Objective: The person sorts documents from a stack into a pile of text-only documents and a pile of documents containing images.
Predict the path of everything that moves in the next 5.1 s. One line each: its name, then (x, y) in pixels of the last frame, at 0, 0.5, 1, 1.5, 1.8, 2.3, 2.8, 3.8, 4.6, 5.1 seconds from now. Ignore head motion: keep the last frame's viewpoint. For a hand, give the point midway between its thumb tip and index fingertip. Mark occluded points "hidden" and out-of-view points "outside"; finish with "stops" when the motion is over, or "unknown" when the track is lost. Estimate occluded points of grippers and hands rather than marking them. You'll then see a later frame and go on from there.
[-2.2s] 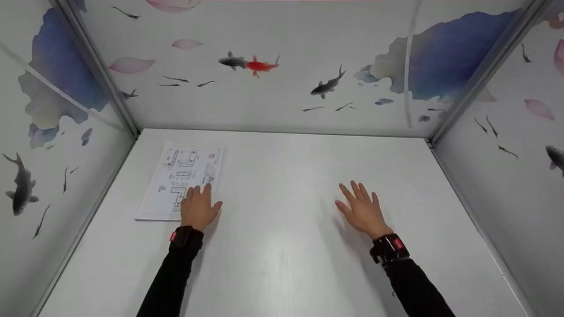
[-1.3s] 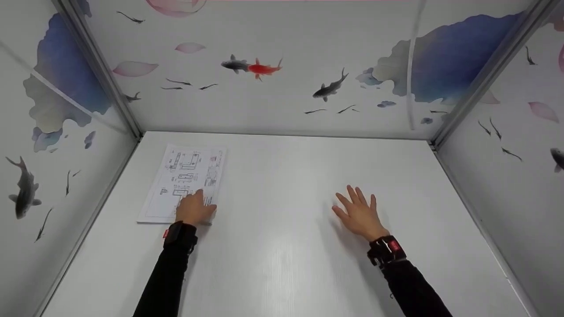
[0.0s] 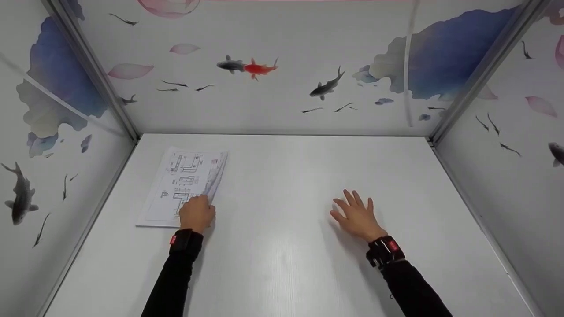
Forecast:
technical drawing document with red stamp: (184, 184) (184, 184) (190, 178) (219, 165) (244, 161) (277, 165) (294, 165) (304, 161) (310, 174) (316, 173)
left hand: (214, 209) (210, 206) (214, 198) (233, 191) (252, 191) (276, 199) (289, 202) (271, 185) (279, 193) (285, 190)
right hand: (337, 206) (323, 213) (309, 213) (294, 209) (287, 203) (288, 183) (298, 185) (319, 178) (336, 175) (336, 185)

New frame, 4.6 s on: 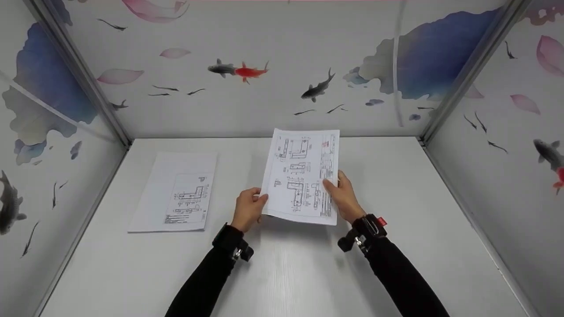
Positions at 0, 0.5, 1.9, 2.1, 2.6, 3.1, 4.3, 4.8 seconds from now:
technical drawing document with red stamp: (302, 175) (308, 175) (322, 164) (333, 168) (349, 174) (358, 178) (361, 185) (360, 184)
left hand: (272, 195) (278, 192) (291, 194) (290, 194) (283, 194) stops
right hand: (329, 176) (329, 185) (360, 189) (369, 191) (386, 198) (395, 200) (403, 200) (405, 200)

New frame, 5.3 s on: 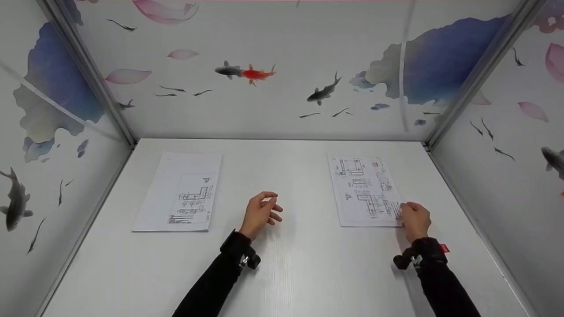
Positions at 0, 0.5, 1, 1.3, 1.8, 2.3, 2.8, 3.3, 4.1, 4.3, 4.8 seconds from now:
mostly blank document with small drawing: (181, 190) (181, 190) (181, 190) (181, 190) (181, 190) (181, 190) (181, 191) (181, 191) (183, 192) (184, 192) (192, 187)
left hand: (282, 198) (273, 197) (255, 191) (239, 192) (221, 195) (212, 207) (208, 208) (210, 211) (212, 209) (212, 208) (216, 196)
right hand: (408, 204) (383, 197) (349, 195) (333, 199) (319, 202) (313, 204) (310, 208) (308, 208) (305, 211) (301, 212) (299, 214)

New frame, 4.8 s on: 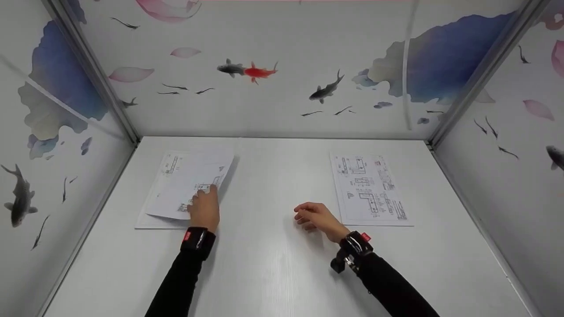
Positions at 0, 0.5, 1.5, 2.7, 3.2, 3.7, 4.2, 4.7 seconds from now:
mostly blank document with small drawing: (194, 185) (237, 170) (286, 175) (295, 172) (295, 177) (291, 172) (286, 176) (288, 182)
left hand: (218, 194) (249, 191) (290, 202) (256, 185) (267, 186) (263, 183) stops
right hand: (300, 212) (291, 207) (300, 184) (321, 175) (325, 172) (321, 177) (314, 199) (316, 200)

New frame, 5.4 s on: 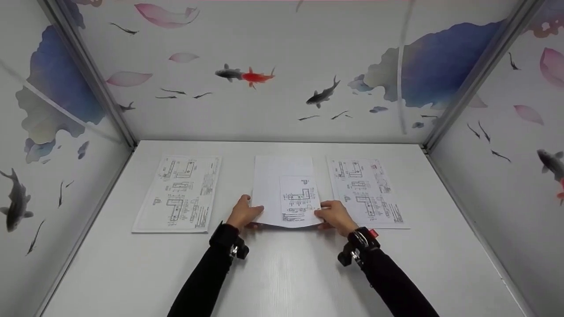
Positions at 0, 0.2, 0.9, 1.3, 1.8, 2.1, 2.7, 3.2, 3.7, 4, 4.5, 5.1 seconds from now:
left hand: (261, 203) (262, 207) (261, 210) (263, 213) (263, 215) (263, 217) (261, 215) (240, 202) (210, 206) (208, 211) (205, 211) (213, 213)
right hand: (321, 209) (321, 211) (324, 211) (326, 210) (327, 209) (327, 210) (328, 208) (316, 209) (299, 212) (295, 210) (293, 212) (290, 213)

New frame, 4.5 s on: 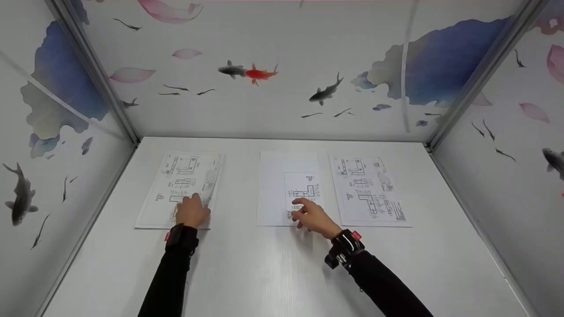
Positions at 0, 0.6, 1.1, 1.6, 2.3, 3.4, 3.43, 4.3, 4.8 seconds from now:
off-white technical drawing document: (183, 188) (186, 189) (186, 190) (184, 190) (225, 171) (283, 162) (284, 162) (288, 172) (294, 172)
left hand: (208, 207) (215, 209) (217, 208) (214, 199) (242, 191) (298, 209) (298, 210) (256, 184) (266, 183)
right hand: (295, 209) (292, 210) (294, 214) (284, 220) (277, 212) (303, 183) (304, 182) (315, 180) (321, 174)

